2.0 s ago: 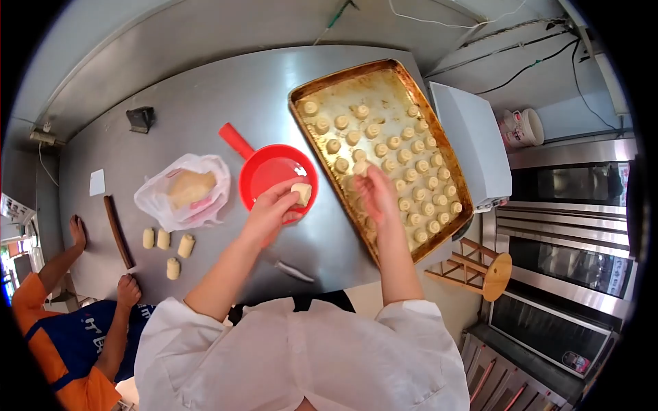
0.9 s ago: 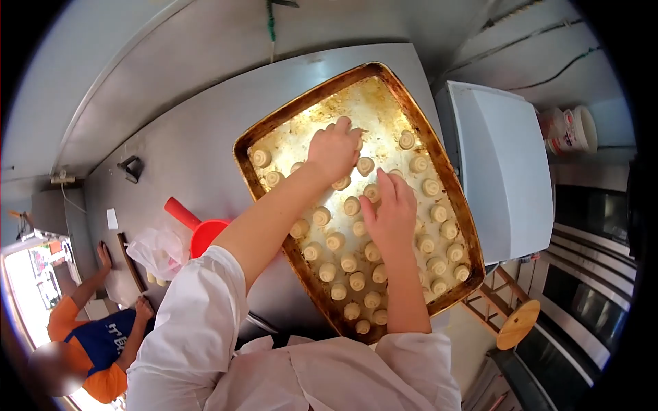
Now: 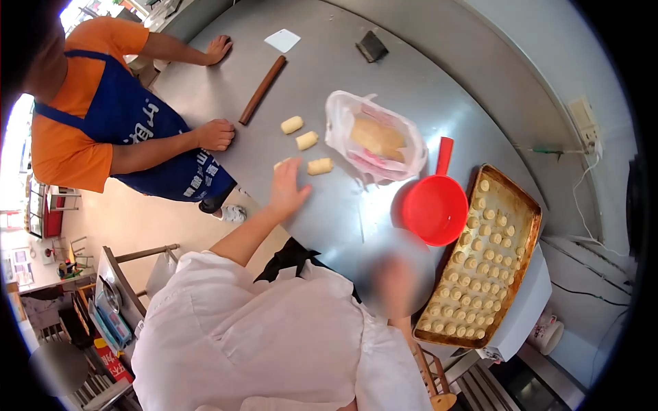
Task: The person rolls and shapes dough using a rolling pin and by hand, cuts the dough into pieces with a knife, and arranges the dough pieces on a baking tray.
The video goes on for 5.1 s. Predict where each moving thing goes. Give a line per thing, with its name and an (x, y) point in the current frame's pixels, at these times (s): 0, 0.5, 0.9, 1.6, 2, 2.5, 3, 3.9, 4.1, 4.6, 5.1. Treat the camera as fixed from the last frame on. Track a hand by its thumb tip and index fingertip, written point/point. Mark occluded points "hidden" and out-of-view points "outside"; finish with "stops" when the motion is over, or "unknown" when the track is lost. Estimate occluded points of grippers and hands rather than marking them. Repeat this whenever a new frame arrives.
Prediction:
rolled dough piece: (282, 165) (285, 168) (281, 175) (364, 213) (359, 179) (368, 197) (380, 202) (365, 124) (366, 127) (372, 159) (452, 236)
short spiral dough piece: hidden hidden hidden (388, 234) (437, 208) (435, 206) (404, 204) (381, 138) (380, 141) (398, 177) (462, 259)
left hand: (311, 188)/(307, 163) (279, 178)/(273, 157) (277, 181)/(276, 165) (363, 216)/(364, 205) (359, 177)/(359, 173) (361, 190)/(371, 187) (371, 193)/(384, 194) (364, 135)/(372, 130) (370, 133)/(374, 129) (363, 147)/(376, 153) (457, 234)/(461, 231)
right hand: (383, 266)/(387, 262) (296, 181)/(295, 165) (285, 182)/(287, 172) (379, 237)/(391, 227) (435, 211)/(447, 201) (434, 209)/(439, 199) (405, 211)/(413, 197) (386, 136)/(389, 135) (385, 135)/(387, 140) (407, 183)/(401, 171) (471, 267)/(469, 254)

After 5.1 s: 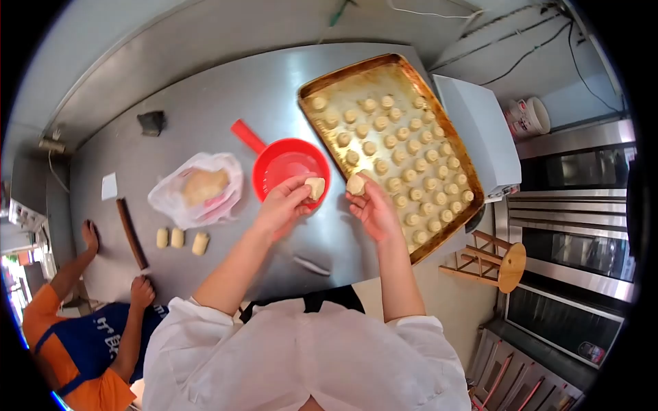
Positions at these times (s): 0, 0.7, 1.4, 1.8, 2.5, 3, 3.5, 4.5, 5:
rolled dough piece: (315, 188) (402, 86) (399, 94) stops
short spiral dough piece: (356, 185) (410, 105) stops
rolled dough piece: (200, 244) (200, 244) (200, 244) (200, 244) (200, 244) (200, 244) (201, 244) (221, 271) (257, 272)
steel kitchen knife: (295, 258) (295, 258) (295, 258) (295, 258) (295, 258) (283, 248) (277, 250) (285, 252) (285, 252)
left hand: (308, 186)/(315, 176) (407, 87)/(406, 74) (402, 95)/(399, 78) (376, 175)/(387, 158) (290, 273)/(292, 253) (220, 271)/(204, 257) (207, 255)/(191, 241) (222, 282)/(215, 259) (255, 279)/(254, 263)
right hand: (367, 184)/(356, 175) (408, 109)/(411, 102) (444, 102)/(441, 90) (467, 146)/(466, 136) (336, 249)/(331, 240) (299, 277)/(298, 249) (263, 284)/(257, 267) (223, 280)/(216, 260) (260, 281)/(260, 266)

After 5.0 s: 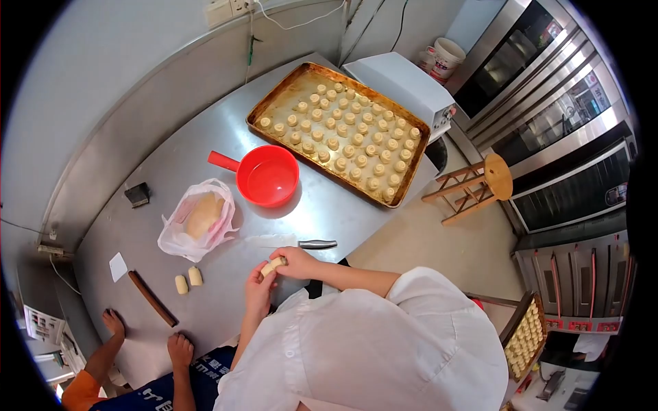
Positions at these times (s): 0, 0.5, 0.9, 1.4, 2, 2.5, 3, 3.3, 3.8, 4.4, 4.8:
rolled dough piece: (272, 266) (276, 268) (275, 270) (271, 269) (257, 269) (255, 254) (252, 257) (252, 252) (257, 240) (264, 251) (269, 251)
short spiral dough piece: hidden hidden hidden hidden (269, 248) (271, 220) (262, 176) (267, 183) (258, 194) (267, 242) (273, 243)
left hand: (273, 272)/(267, 261) (278, 274)/(271, 263) (277, 278)/(270, 267) (269, 276)/(264, 267) (254, 270)/(253, 264) (251, 254)/(249, 256) (246, 260)/(250, 255) (247, 255)/(247, 247) (248, 244)/(254, 235) (254, 252)/(262, 242) (261, 253)/(269, 244)
right hand: (277, 269)/(272, 258) (281, 271)/(275, 259) (282, 273)/(274, 262) (278, 271)/(272, 260) (270, 254)/(264, 244) (275, 224)/(269, 215) (264, 177)/(257, 173) (269, 182)/(265, 179) (262, 197)/(258, 189) (270, 245)/(260, 239) (276, 247)/(266, 240)

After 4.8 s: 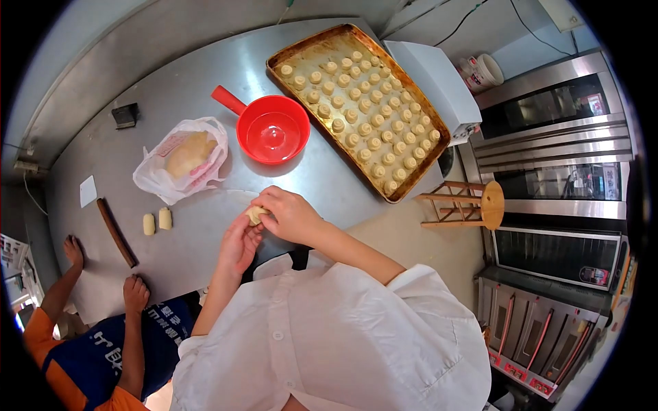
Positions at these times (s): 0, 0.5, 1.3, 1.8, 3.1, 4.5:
rolled dough piece: (253, 215) (252, 219) (231, 222) (166, 176) (236, 118) (320, 48)
short spiral dough piece: (262, 211) (259, 214) (256, 204) (195, 156) (308, 78) hidden
left hand: (244, 215)/(255, 206) (242, 218)/(253, 207) (223, 225)/(229, 215) (169, 179)/(163, 167) (228, 120)/(228, 109) (323, 54)/(321, 40)
right hand: (264, 215)/(255, 205) (260, 218)/(252, 208) (259, 208)/(253, 195) (197, 159)/(194, 147) (307, 79)/(309, 71) (398, 86)/(400, 76)

